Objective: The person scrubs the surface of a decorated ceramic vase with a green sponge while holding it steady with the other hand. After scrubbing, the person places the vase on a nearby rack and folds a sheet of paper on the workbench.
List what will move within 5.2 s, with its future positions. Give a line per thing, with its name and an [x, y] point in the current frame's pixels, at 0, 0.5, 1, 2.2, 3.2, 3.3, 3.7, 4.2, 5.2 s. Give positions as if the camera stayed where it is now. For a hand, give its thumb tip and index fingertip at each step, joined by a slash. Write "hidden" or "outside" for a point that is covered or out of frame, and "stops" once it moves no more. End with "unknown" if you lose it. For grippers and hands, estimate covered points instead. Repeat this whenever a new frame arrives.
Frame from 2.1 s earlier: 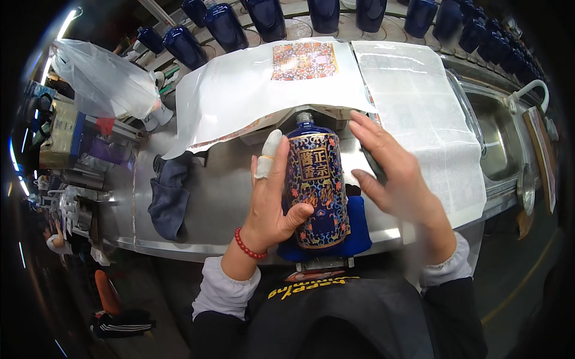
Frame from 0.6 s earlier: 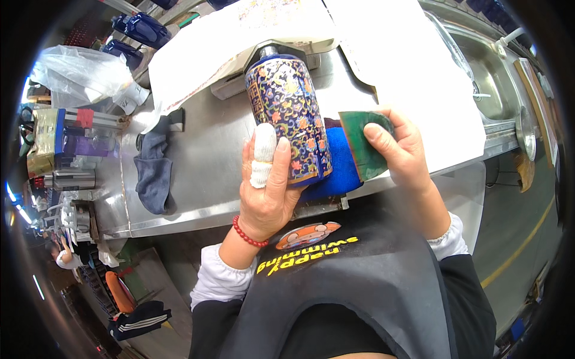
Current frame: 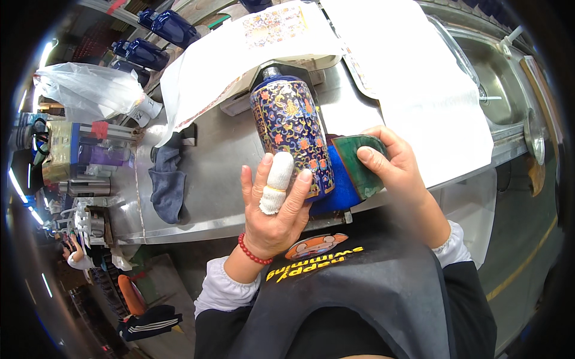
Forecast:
flat green scraper pad: [361, 164] [356, 183] [361, 183] [347, 187] [359, 193] [355, 193] [350, 191] stops
left hand: [302, 197]/[313, 174] [320, 197]/[301, 180] [300, 183]/[292, 180] [304, 186]/[294, 181] [315, 205]/[303, 187] [306, 205]/[302, 187] [310, 193]/[303, 180] [306, 187]/[299, 187] [316, 190]/[304, 189]
right hand: [358, 152]/[355, 147] [349, 177]/[343, 170] [356, 175]/[349, 170] [341, 180]/[334, 171] [352, 183]/[344, 178] [349, 186]/[343, 180] [344, 184]/[337, 174] [344, 187]/[337, 180] [344, 189]/[337, 181]

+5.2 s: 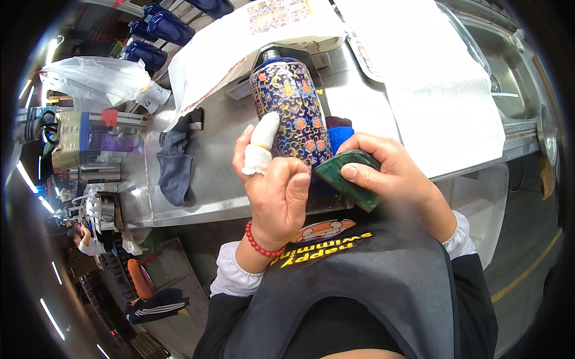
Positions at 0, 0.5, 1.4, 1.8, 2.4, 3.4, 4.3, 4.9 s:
flat green scraper pad: [349, 178] [358, 179] [349, 177] [352, 177] [347, 177] [339, 181] [364, 156] [351, 190]
left hand: [313, 172]/[303, 171] [316, 203]/[310, 171] [308, 177]/[300, 165] [307, 169]/[302, 166] [301, 170]/[300, 169] [303, 176]/[301, 169] [312, 177]/[292, 139] [306, 192]/[300, 168]
right hand: [343, 172]/[337, 164] [351, 172]/[345, 165] [342, 170]/[335, 161] [346, 170]/[340, 160] [341, 172]/[335, 162] [350, 186]/[337, 169] [360, 163]/[359, 143] [348, 186]/[341, 172]

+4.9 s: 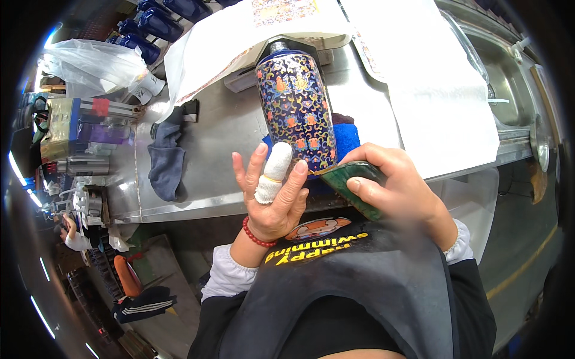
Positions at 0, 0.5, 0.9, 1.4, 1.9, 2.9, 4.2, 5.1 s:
flat green scraper pad: [355, 187] [349, 186] [346, 189] [346, 189] [362, 176] [363, 165] [344, 185] [347, 177]
right hand: [352, 183]/[346, 168] [344, 180]/[340, 162] [344, 183]/[339, 165] [342, 185]/[336, 166] [361, 166]/[355, 150] [362, 159]/[357, 144] [341, 180]/[336, 164] [347, 185]/[339, 163]

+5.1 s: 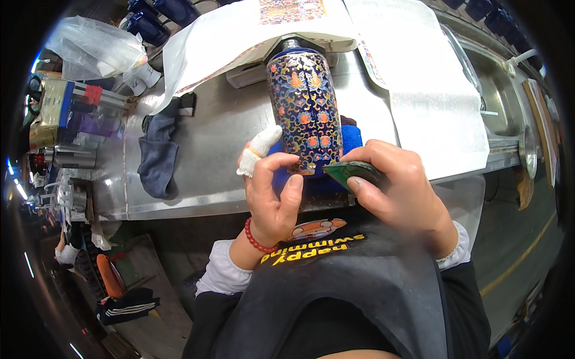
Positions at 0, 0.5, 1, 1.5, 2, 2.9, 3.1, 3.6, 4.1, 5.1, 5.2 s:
flat green scraper pad: [355, 176] [348, 170] [367, 163] [370, 162] [370, 151] hidden hidden hidden hidden hidden hidden
left hand: [300, 179]/[293, 160] [305, 170]/[297, 155] [319, 170]/[311, 161] [322, 204]/[313, 173] [318, 203]/[309, 166] [308, 155]/[277, 78] [309, 149]/[278, 71] [322, 122]/[291, 61] [314, 117]/[286, 64] [323, 128]/[287, 63] [323, 133]/[282, 63]
right hand: [354, 184]/[347, 162] [352, 175]/[341, 155] [370, 170]/[362, 148] [372, 163]/[366, 145] [372, 153]/[365, 128] [330, 126]/[325, 77] [327, 125]/[323, 76] [327, 123]/[320, 72] [320, 103]/[308, 62] [323, 108]/[312, 61] [323, 108]/[313, 62]

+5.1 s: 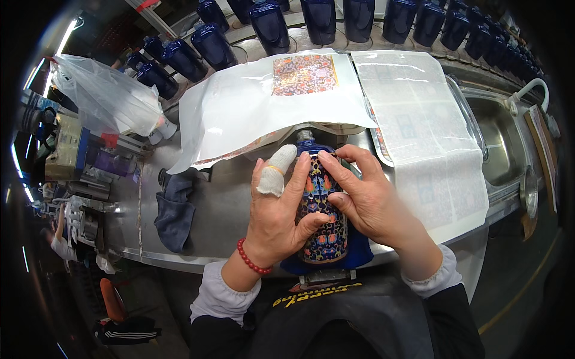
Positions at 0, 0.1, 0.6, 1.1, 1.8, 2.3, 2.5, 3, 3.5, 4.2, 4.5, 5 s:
right hand: [332, 198]/[324, 156] [332, 198]/[325, 156] [332, 200]/[328, 155] [332, 204]/[330, 158] [333, 220]/[329, 177] [334, 222]/[329, 178] [331, 222]/[330, 174] [335, 225]/[331, 178] [334, 224]/[331, 177] [336, 229]/[331, 181] stops

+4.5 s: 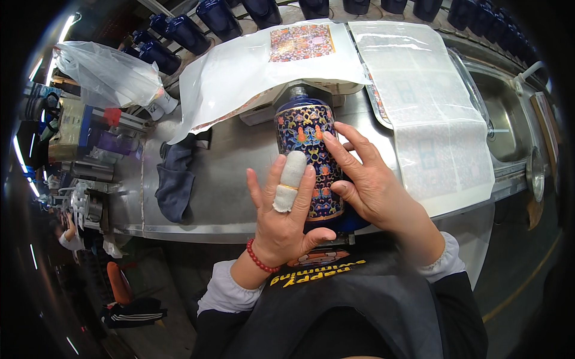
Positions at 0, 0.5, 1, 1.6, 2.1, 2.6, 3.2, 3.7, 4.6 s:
flat green scraper pad: hidden hidden hidden hidden hidden hidden [374, 180] [360, 149] [363, 150]
left hand: [338, 235]/[310, 170] [329, 247]/[307, 186] [336, 250]/[312, 190] [331, 251]/[310, 199] [334, 252]/[320, 205] [337, 259]/[322, 202] [332, 269]/[315, 201] [338, 248]/[319, 173] [319, 228]/[300, 159]
right hand: [332, 188]/[325, 137] [333, 189]/[326, 139] [334, 191]/[328, 142] [339, 210]/[332, 162] [341, 224]/[329, 187] [341, 224]/[336, 179] [361, 189]/[360, 161] [353, 155]/[357, 139] [357, 160]/[359, 144]

